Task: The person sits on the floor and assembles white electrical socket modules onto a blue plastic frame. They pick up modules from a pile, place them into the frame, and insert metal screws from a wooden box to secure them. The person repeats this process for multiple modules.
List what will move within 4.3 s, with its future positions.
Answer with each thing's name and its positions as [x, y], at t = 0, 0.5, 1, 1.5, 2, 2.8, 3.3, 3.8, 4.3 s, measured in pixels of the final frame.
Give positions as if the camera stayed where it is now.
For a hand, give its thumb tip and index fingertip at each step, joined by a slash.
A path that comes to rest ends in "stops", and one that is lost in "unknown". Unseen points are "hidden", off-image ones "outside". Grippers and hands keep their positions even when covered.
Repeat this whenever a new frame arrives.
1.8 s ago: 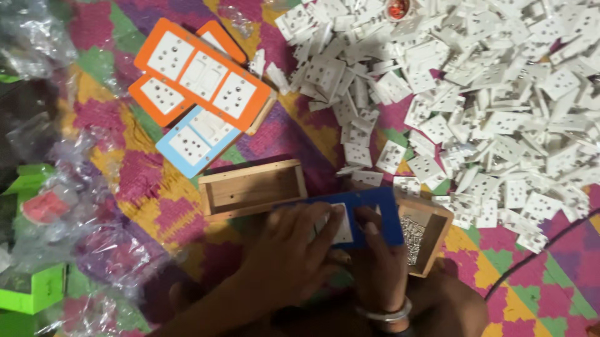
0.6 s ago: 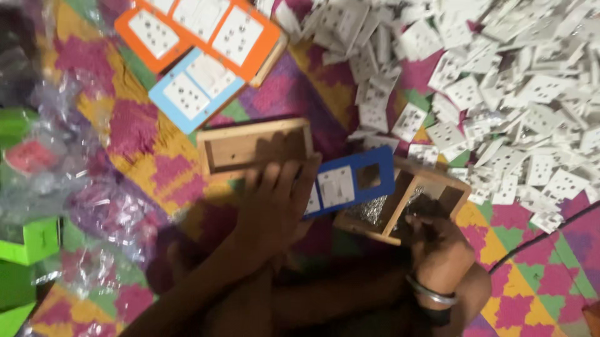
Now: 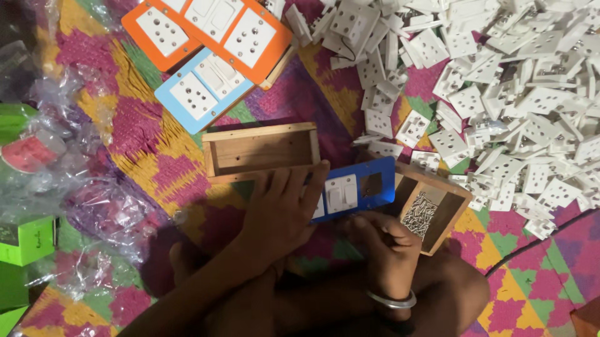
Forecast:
left hand: [315, 212]/[321, 164] [312, 209]/[323, 164] [318, 207]/[308, 155] [315, 216]/[316, 163] [302, 214]/[315, 160] [319, 220]/[310, 165] [340, 251]/[310, 161] [338, 247]/[310, 165] [331, 240]/[304, 161]
right hand: [362, 223]/[358, 216] [354, 210]/[365, 207] [413, 218]/[418, 211] [423, 221]/[430, 228] [343, 222]/[335, 220] [341, 213]/[363, 212] [379, 205]/[374, 190] [376, 204]/[372, 184] [378, 205]/[376, 181]

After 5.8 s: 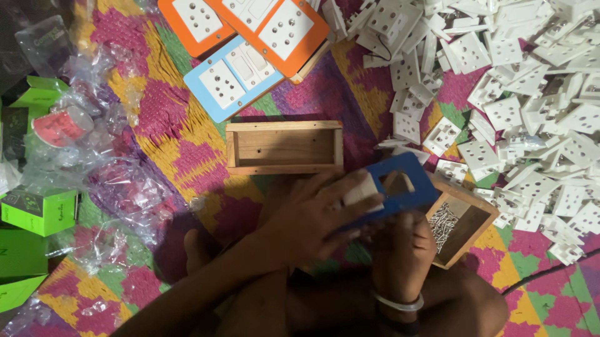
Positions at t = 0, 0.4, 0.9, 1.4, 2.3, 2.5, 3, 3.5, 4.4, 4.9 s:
blue plastic frame: [367, 198] [348, 187] [351, 189] [393, 236] [413, 239] [412, 226] [406, 209] [401, 219] [423, 195] [406, 194]
white switch module: [352, 195] [343, 197] [345, 198] [384, 241] [405, 245] [405, 234] [402, 218] [398, 227] hidden hidden
white switch module: [367, 188] [352, 183] [356, 185] [400, 234] [417, 236] [415, 223] [409, 203] [405, 213] hidden hidden
left hand: [354, 236]/[374, 200] [307, 183]/[347, 177] [308, 184]/[349, 181] [367, 222]/[395, 212] [425, 221]/[416, 181] [427, 221]/[436, 197] [403, 198]/[401, 181] [394, 200]/[391, 181] [396, 205]/[409, 189] [403, 208]/[406, 187]
right hand: [406, 218]/[401, 196] [422, 223]/[410, 215] [405, 217]/[393, 212] [429, 233]/[431, 220] [434, 238]/[439, 217] [427, 227]/[425, 211] [417, 255]/[425, 219] [445, 230]/[434, 187] [443, 244]/[424, 223] [419, 229]/[398, 216]

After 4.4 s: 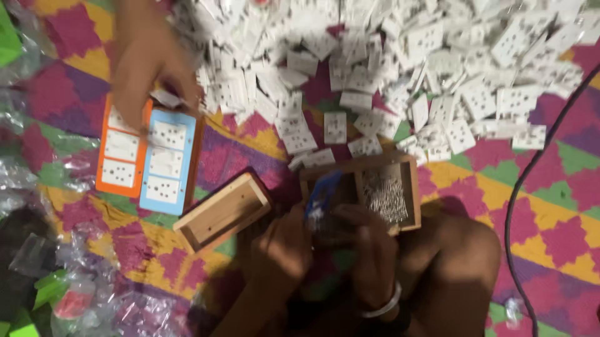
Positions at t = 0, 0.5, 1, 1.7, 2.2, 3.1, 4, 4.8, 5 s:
blue plastic frame: [321, 201] [313, 207] [314, 208] [320, 206] [321, 214] [326, 204] [330, 210] [323, 216] [314, 222]
left hand: [305, 222]/[302, 205] [308, 222]/[299, 206] [307, 222]/[295, 205] [311, 227]/[305, 210] [313, 225]/[302, 208] [317, 224]/[308, 208] [320, 225]/[312, 212] [316, 228]/[304, 211] [306, 222]/[295, 203]
right hand: [363, 228]/[344, 219] [348, 225]/[331, 223] [349, 230]/[334, 223] [360, 230]/[338, 221] [374, 238]/[338, 227] [372, 241]/[348, 229] [348, 220]/[342, 228] [330, 235]/[328, 238] [332, 240]/[330, 229]

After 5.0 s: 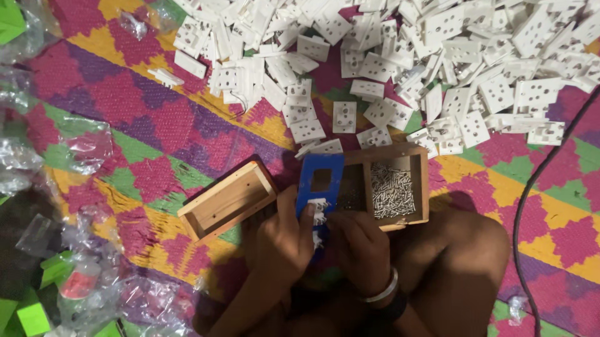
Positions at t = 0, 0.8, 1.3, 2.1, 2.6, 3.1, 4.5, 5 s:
blue plastic frame: [317, 208] [315, 211] [322, 214] [325, 213] [324, 207] [323, 228] [335, 167] [335, 195]
white switch module: [318, 218] [316, 220] [323, 222] [325, 222] [323, 214] hidden hidden [354, 195]
left hand: [309, 208]/[299, 188] [306, 206]/[293, 182] [310, 208]/[305, 187] [307, 207]/[300, 188] [313, 213]/[302, 193] [326, 182]/[316, 151] [334, 218]/[316, 158] [302, 244]/[324, 200]
right hand: [335, 227]/[333, 216] [341, 224]/[345, 204] [343, 208]/[337, 194] [342, 217]/[335, 203] [340, 219]/[341, 201] [343, 167]/[340, 156] [356, 187]/[352, 166] [361, 210]/[366, 176]

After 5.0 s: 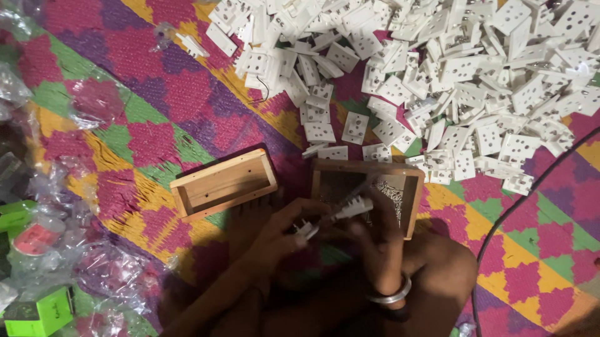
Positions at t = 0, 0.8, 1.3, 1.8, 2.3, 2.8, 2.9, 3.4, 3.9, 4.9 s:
blue plastic frame: [337, 207] [318, 213] [301, 194] [309, 205] [316, 212] [314, 213] [313, 211] [307, 209] [306, 211] [316, 213]
white switch module: [352, 211] [338, 219] [355, 219] [329, 223] [318, 220] [311, 221] [311, 219] [319, 235] [320, 225] [317, 220]
left hand: [303, 247]/[328, 209] [306, 242]/[319, 207] [268, 214]/[288, 187] [274, 212]/[296, 195] [279, 211]/[303, 197] [294, 223]/[306, 200] [294, 223]/[306, 199] [290, 226]/[301, 200] [292, 235]/[300, 204] [296, 232]/[307, 204]
right hand: [356, 226]/[367, 196] [334, 230]/[342, 208] [354, 221]/[365, 205] [336, 236]/[335, 226] [331, 225]/[332, 226] [309, 230]/[318, 213] [308, 230]/[318, 215] [313, 236]/[329, 224] [314, 230]/[330, 220] [318, 230]/[326, 217]

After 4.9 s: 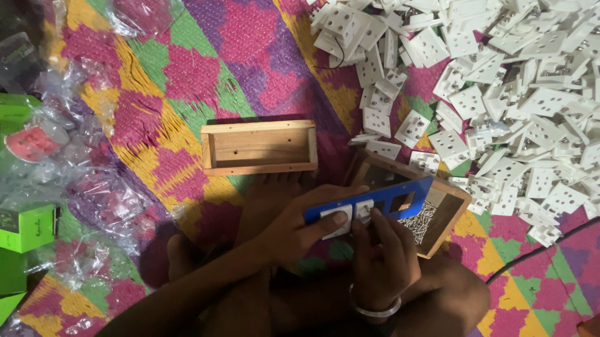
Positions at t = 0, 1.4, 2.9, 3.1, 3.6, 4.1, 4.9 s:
blue plastic frame: [371, 206] [365, 212] [346, 184] [347, 189] [352, 198] [350, 200] [354, 204]
white switch module: [364, 212] [356, 219] [344, 188] [345, 193] [350, 201] [349, 203] [351, 206]
white switch module: hidden hidden [376, 229] [375, 229] [377, 220] [378, 224] [369, 213]
left hand: [344, 219]/[361, 193] [340, 228]/[357, 203] [320, 197]/[333, 169] [323, 201]/[337, 174] [327, 203]/[343, 181] [326, 205]/[343, 181] [329, 209]/[345, 186]
right hand: [360, 221]/[377, 212] [369, 216]/[375, 222] [369, 237]/[390, 213] [372, 240]/[391, 210] [375, 230]/[393, 199] [384, 228]/[396, 209] [378, 225]/[373, 219]

